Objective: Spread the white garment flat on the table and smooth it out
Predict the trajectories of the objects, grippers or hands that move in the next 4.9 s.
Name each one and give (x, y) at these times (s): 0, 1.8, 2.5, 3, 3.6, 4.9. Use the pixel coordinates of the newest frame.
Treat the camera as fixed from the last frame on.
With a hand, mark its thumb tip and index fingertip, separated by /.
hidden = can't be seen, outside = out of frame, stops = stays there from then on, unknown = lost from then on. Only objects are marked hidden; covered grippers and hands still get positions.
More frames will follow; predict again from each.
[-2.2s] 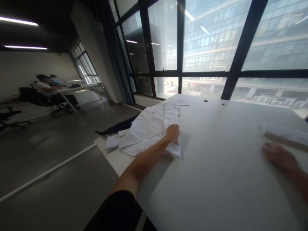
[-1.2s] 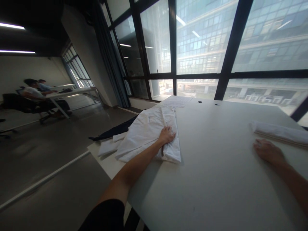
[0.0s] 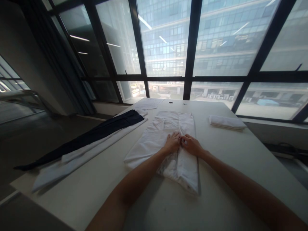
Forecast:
white long-sleeved shirt: (167, 142) (177, 143) (171, 140) stops

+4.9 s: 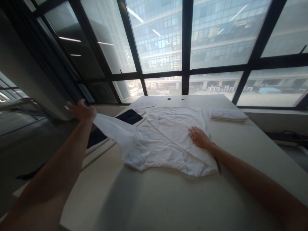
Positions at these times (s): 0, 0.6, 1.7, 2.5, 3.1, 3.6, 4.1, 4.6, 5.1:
white long-sleeved shirt: (171, 136) (171, 135) (174, 134) (180, 133) (177, 130) (176, 133) stops
right hand: (190, 134)/(189, 129) (166, 135)/(165, 129) unknown

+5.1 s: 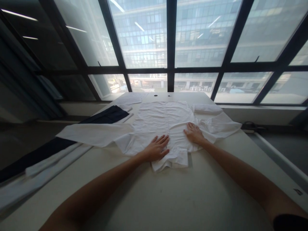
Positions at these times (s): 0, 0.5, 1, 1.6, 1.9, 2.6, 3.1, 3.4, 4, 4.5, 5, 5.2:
right hand: (184, 131)/(186, 124) (185, 131)/(185, 125) (170, 130)/(169, 124) (167, 133)/(166, 128) (167, 133)/(166, 128) unknown

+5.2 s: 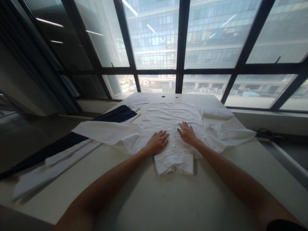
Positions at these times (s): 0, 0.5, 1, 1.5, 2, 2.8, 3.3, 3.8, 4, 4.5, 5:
left hand: (168, 141)/(169, 134) (168, 141)/(169, 134) (167, 140)/(169, 134) (167, 141)/(169, 134) (181, 135)/(180, 128) (174, 130)/(173, 123) (154, 126)/(153, 122) (155, 126)/(154, 122) (155, 126)/(154, 122) (155, 126)/(154, 122) (162, 129)/(162, 124)
right hand: (178, 129)/(179, 124) (171, 138)/(170, 131) (185, 130)/(187, 124) (190, 129)/(192, 124) (190, 129)/(192, 124) (189, 129)/(191, 124) (190, 129)/(191, 124) (182, 125)/(183, 121) (168, 126)/(170, 121) (189, 123)/(191, 119) (191, 124)/(192, 119)

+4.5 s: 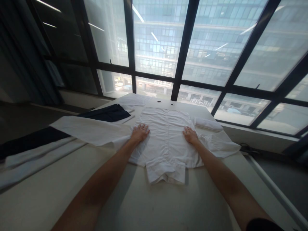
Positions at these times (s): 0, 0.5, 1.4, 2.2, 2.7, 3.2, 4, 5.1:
white long-sleeved shirt: (167, 136) (167, 136) (168, 148) (167, 147) (167, 148) (167, 147) (166, 149) (165, 149)
left hand: (149, 130)/(148, 126) (156, 135)/(156, 129) (169, 137)/(168, 131) (150, 129)/(149, 125) (154, 132)/(154, 128) unknown
right hand: (183, 131)/(184, 128) (184, 132)/(186, 128) (186, 141)/(187, 135) (186, 141)/(187, 135) (186, 141)/(187, 135) (186, 141)/(187, 136) (164, 136)/(163, 131) (188, 131)/(190, 128)

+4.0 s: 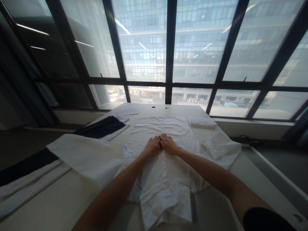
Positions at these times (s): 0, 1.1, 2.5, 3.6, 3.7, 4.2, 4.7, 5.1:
white long-sleeved shirt: (164, 154) (164, 154) (165, 164) (165, 170) (164, 169) (164, 168) (164, 169) (165, 166)
left hand: (160, 144)/(163, 138) (145, 137)/(144, 133) (157, 138)/(157, 133) (162, 133)/(163, 129) (156, 132)/(156, 128) (159, 128)/(160, 125) (143, 127)/(143, 124) (148, 134)/(148, 131)
right hand: (161, 141)/(159, 136) (185, 132)/(186, 129) (175, 131)/(176, 128) (166, 132)/(165, 128) (170, 131)/(170, 127) (163, 127)/(163, 124) (177, 125)/(178, 123) (172, 131)/(173, 127)

